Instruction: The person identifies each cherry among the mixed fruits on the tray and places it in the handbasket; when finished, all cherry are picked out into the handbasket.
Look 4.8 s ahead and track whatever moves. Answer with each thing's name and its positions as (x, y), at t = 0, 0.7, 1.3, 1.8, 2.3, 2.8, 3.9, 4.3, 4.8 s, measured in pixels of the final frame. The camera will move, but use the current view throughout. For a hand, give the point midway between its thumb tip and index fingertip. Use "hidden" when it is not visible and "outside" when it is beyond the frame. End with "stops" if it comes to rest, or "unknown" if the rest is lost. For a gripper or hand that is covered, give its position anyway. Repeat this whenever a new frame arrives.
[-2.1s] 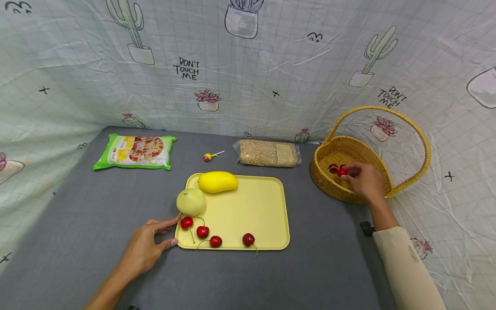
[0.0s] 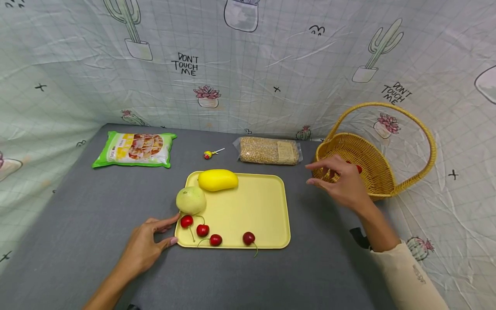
dark red cherry: (249, 238) (249, 238) (249, 238) (249, 238) (247, 236) (252, 223) (288, 189) (306, 179) (329, 167)
right hand: (307, 176) (275, 207) (253, 231) (247, 239) (247, 238) (252, 225) (288, 191) (307, 181) (330, 169)

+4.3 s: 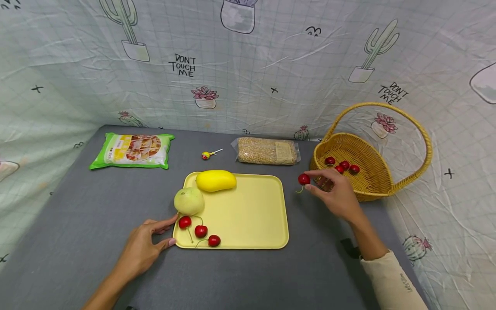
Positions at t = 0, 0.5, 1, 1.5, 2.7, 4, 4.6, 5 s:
dark red cherry: (304, 179) (327, 167) (345, 163) (352, 167) (349, 172) hidden (349, 172) (349, 172)
right hand: (305, 181) (328, 169) (346, 164) (353, 167) (352, 168) (306, 181) (275, 203) (253, 215)

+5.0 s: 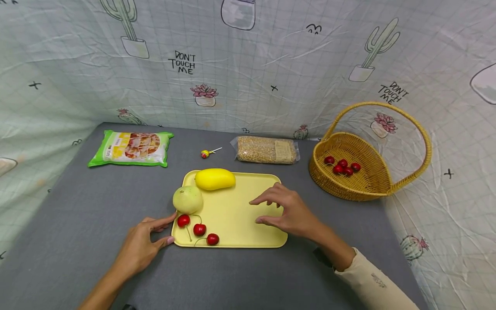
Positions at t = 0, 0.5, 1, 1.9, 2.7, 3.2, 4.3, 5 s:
red cherry: (212, 239) (212, 239) (212, 239) (219, 238) (239, 211) (261, 190) (325, 159) (338, 156)
right hand: (252, 214) (226, 233) (211, 243) (216, 243) (238, 216) (259, 193) (324, 159) (338, 155)

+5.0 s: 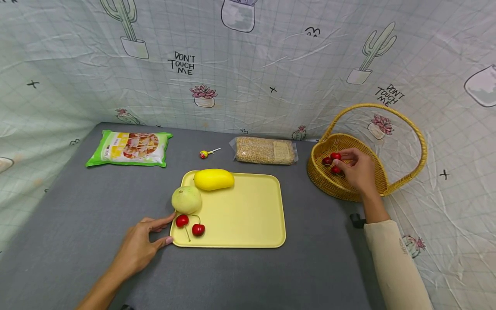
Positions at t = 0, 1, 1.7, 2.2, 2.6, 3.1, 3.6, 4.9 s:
right hand: (336, 156) (336, 155) (340, 153) (336, 146) (324, 149) (298, 161) (270, 178) (200, 232)

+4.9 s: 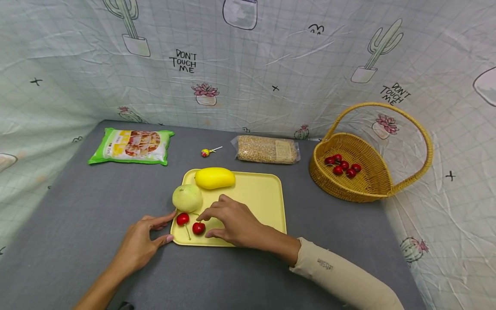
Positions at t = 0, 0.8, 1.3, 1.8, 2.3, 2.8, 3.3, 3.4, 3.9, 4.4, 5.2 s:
red cherry: (198, 228) (200, 231) (206, 227) (217, 212) (233, 198) (256, 180) (277, 167) (282, 165) (308, 158) (330, 157) (349, 165)
right hand: (201, 231) (196, 236) (203, 231) (215, 217) (232, 202) (253, 183) (275, 169) (280, 167) (307, 159) (328, 159) (349, 166)

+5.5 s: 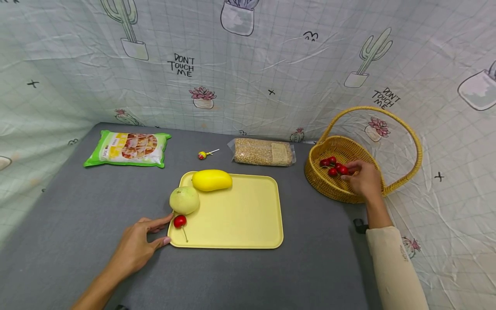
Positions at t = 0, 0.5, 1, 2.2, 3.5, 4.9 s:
right hand: (342, 172) (342, 175) (341, 176) (314, 165) (222, 211) (176, 233)

